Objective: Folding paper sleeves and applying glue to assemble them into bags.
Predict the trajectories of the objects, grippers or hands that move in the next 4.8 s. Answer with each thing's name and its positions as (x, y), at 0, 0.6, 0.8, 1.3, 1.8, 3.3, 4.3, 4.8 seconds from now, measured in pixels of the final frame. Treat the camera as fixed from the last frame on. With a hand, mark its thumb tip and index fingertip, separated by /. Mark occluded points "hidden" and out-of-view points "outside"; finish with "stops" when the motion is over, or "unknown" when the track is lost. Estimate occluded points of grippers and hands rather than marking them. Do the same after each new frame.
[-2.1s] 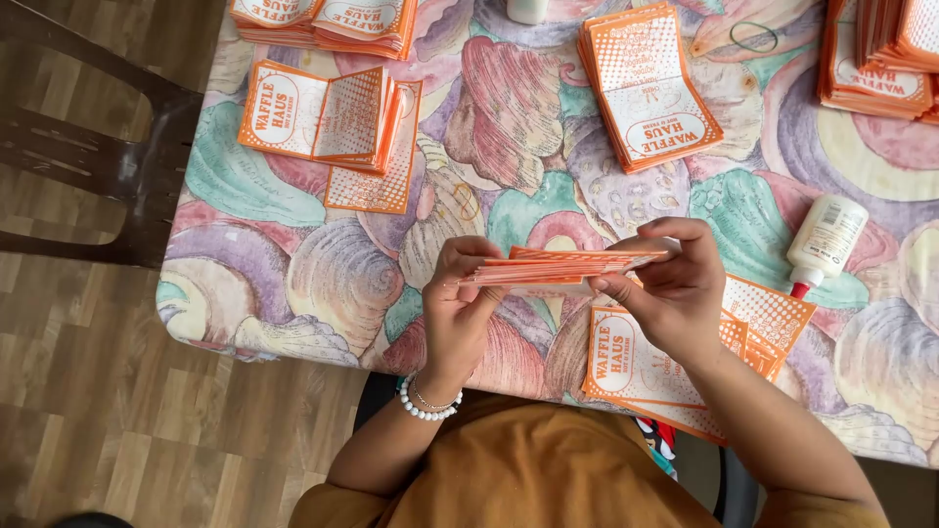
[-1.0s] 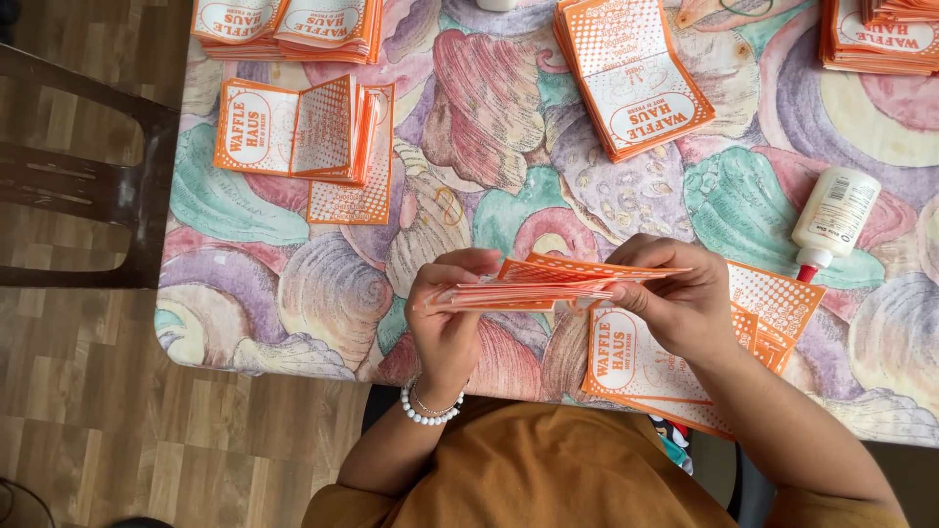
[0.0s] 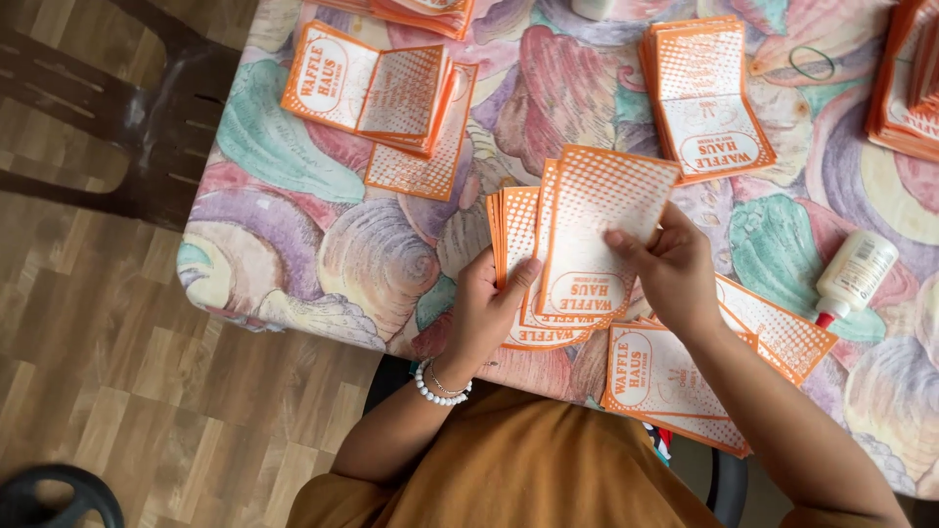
stack of orange Waffle Haus paper sleeves: (565, 252) (474, 250) (477, 248) (482, 249) (455, 231) (533, 237) (491, 224) (485, 228)
left hand: (534, 264)/(527, 271) (471, 256)/(455, 259) (462, 266)/(446, 264) (493, 256)/(472, 252) (446, 228)/(441, 234) (501, 244)/(494, 265) (475, 239)/(454, 269) (475, 239)/(469, 233)
right hand: (609, 232)/(627, 207) (597, 213)/(654, 142) (544, 263)/(602, 163) (549, 261)/(605, 164) (602, 220)/(632, 162) (600, 233)/(633, 166) (630, 209)/(654, 184) (637, 213)/(647, 230)

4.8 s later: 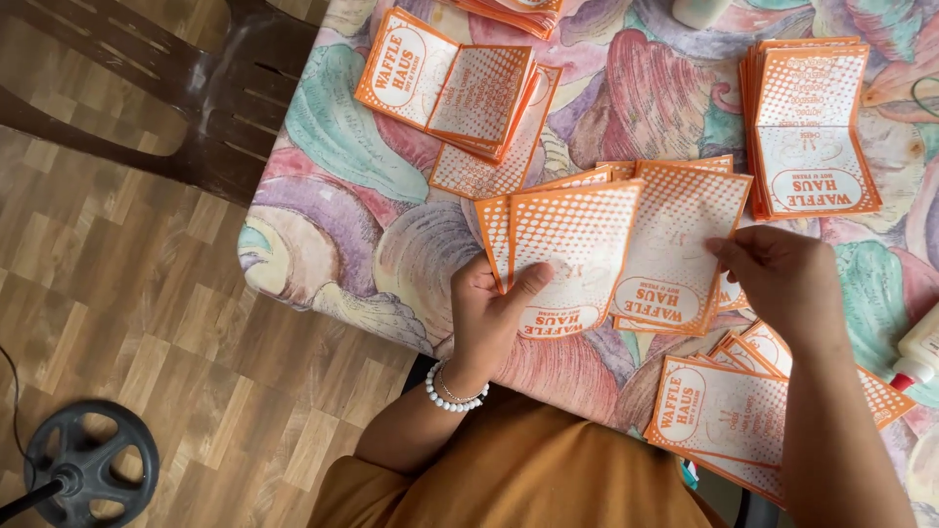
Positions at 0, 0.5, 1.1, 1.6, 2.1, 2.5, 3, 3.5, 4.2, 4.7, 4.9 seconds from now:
stack of orange Waffle Haus paper sleeves: (560, 255) (527, 249) (654, 265) (652, 256) (809, 220) (732, 245) (800, 236) (783, 254) (720, 256) (593, 243) (583, 246)
left hand: (550, 266)/(541, 257) (528, 256)/(517, 261) (619, 249)/(608, 242) (615, 250)/(610, 233) (595, 236)/(574, 200) (696, 261)/(704, 208) (702, 236)/(709, 228) (703, 247)/(720, 240) (675, 253)/(666, 246) (581, 256)/(572, 241) (570, 255)/(563, 242)
right hand: (715, 245)/(722, 264) (703, 250)/(707, 262) (793, 227)/(754, 220) (654, 245)/(682, 232) (795, 227)/(817, 204) (724, 251)/(730, 225) (733, 241)/(748, 216) (731, 258)/(771, 243) (754, 287)/(722, 266) (705, 242)/(702, 260) (719, 240)/(761, 212)

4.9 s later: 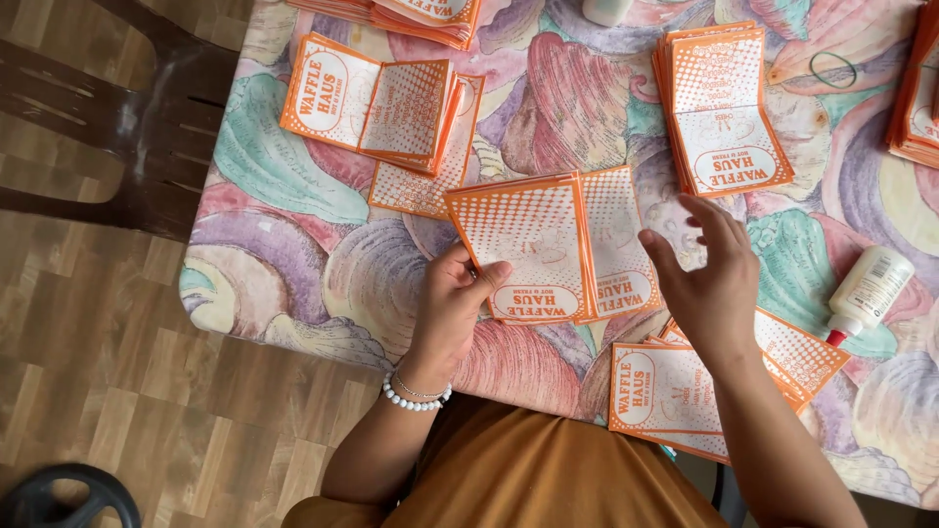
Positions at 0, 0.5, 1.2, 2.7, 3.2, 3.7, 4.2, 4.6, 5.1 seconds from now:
stack of orange Waffle Haus paper sleeves: (524, 249) (477, 252) (468, 251) (524, 253) (516, 256) (528, 258) (535, 263) (527, 268) (507, 262)
left hand: (512, 260)/(504, 248) (464, 270)/(449, 253) (459, 263)/(448, 242) (515, 264)/(501, 243) (506, 267)/(492, 250) (518, 268)/(506, 252) (522, 275)/(509, 260) (518, 276)/(505, 260) (501, 272)/(493, 257)
right hand: (650, 229)/(685, 198) (616, 250)/(662, 219) (663, 250)/(661, 247) (663, 238)/(663, 234) (636, 244)/(639, 249) (596, 278)/(592, 272) (604, 286)/(625, 280) (649, 235)/(656, 222) (643, 248)/(647, 251)

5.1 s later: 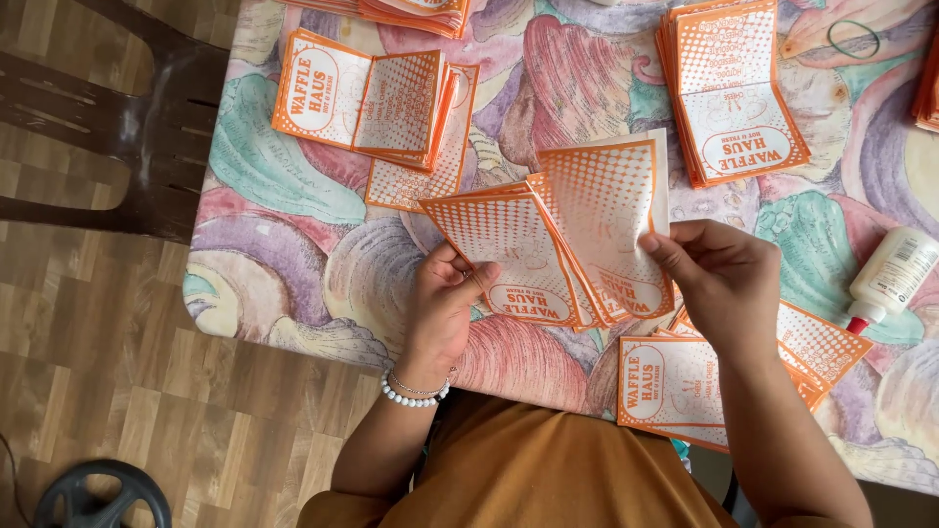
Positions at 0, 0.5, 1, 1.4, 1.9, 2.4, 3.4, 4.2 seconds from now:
stack of orange Waffle Haus paper sleeves: (506, 257) (521, 262) (517, 267) (527, 271) (523, 264) (513, 251) (614, 218) (191, 113)
left hand: (499, 268)/(491, 252) (507, 272)/(496, 253) (507, 275)/(496, 251) (509, 275)/(498, 262) (508, 279)/(500, 255) (507, 263)/(496, 255) (549, 290)/(515, 229) (213, 122)/(191, 93)
right hand: (648, 237)/(652, 240) (604, 291)/(596, 254) (622, 288)/(643, 283) (644, 267)/(629, 236) (650, 247)/(646, 254) (614, 252)/(617, 257) (639, 234)/(661, 217) (445, 197)/(414, 141)

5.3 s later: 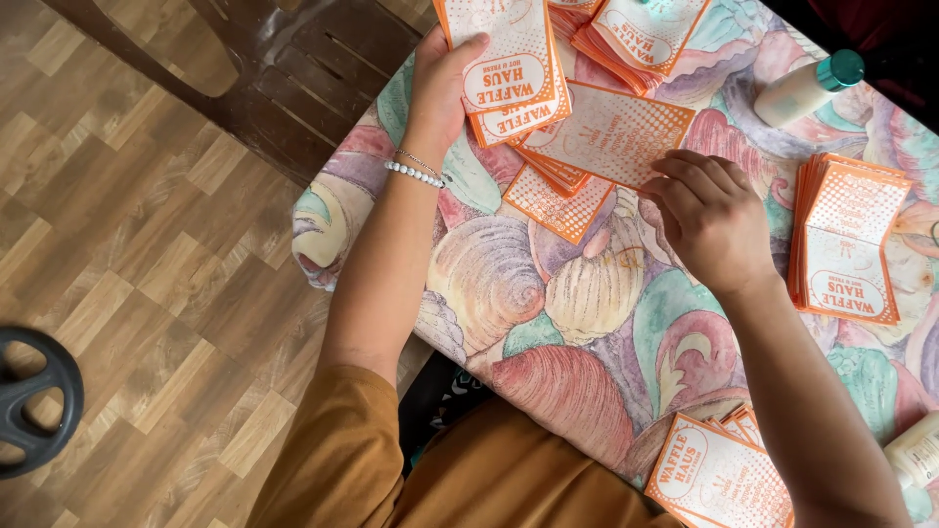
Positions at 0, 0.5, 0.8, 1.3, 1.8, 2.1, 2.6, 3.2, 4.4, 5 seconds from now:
stack of orange Waffle Haus paper sleeves: (502, 59) (524, 51) (741, 107) outside (806, 300) (816, 309) (821, 322) (796, 319) (739, 312) (730, 343)
single orange Waffle Haus paper sleeve: (609, 135) (798, 219) (838, 335) outside (922, 432) (892, 454) hidden hidden hidden hidden
left hand: (487, 38)/(480, 28) (508, 31)/(507, 4) (701, 114)/(709, 78) outside (769, 297)/(785, 270) (773, 301)/(790, 275) (772, 308)/(778, 289) (750, 334)/(776, 318) (686, 306)/(697, 291) (691, 320)/(689, 319)
right hand: (642, 185)/(651, 186) (933, 260)/outside outside outside outside outside/(919, 357) (821, 353)/outside (757, 322)/(804, 302) (769, 338)/(800, 314) (778, 361)/(805, 347)

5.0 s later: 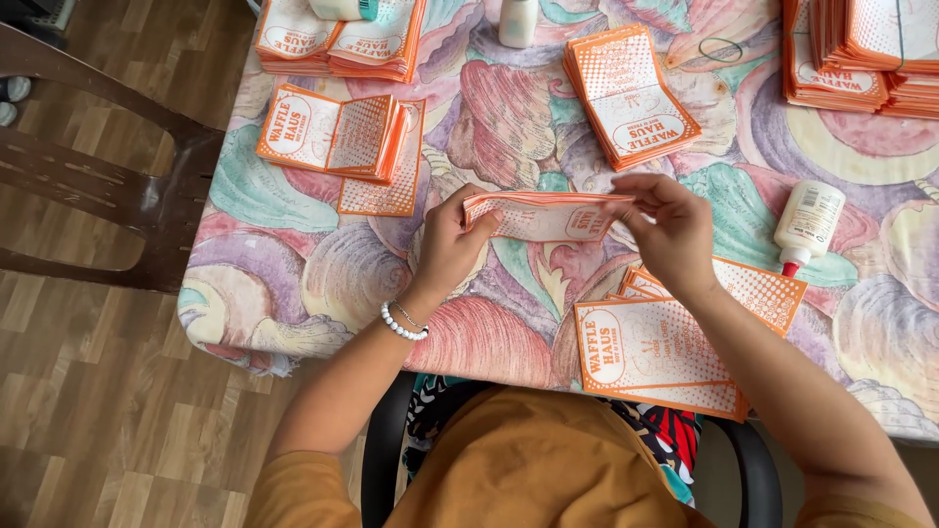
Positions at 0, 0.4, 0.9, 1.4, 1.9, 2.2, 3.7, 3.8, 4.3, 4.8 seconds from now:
stack of orange Waffle Haus paper sleeves: (546, 216) (546, 216) (553, 217) (555, 209) (558, 202) (554, 197) (554, 211) stops
loose pile of orange Waffle Haus paper sleeves: (672, 345) (672, 345) (672, 345) (672, 345) (672, 345) (672, 345) (698, 276) (695, 277) (793, 288) (742, 299)
left hand: (497, 213)/(496, 213) (497, 213)/(501, 213) (492, 226)/(499, 205) (486, 207)/(473, 201) (485, 209)/(473, 192) (502, 198)/(498, 195) (629, 323)/(588, 232) (652, 301)/(609, 231) (723, 277)/(719, 231) (697, 283)/(708, 268)
right hand: (605, 210)/(617, 186) (613, 214)/(620, 187) (617, 219)/(610, 210) (627, 218)/(635, 210) (630, 217)/(640, 206) (639, 205)/(636, 156) (724, 296)/(780, 269) (710, 296)/(768, 267) (754, 298)/(788, 279) (718, 295)/(788, 251)

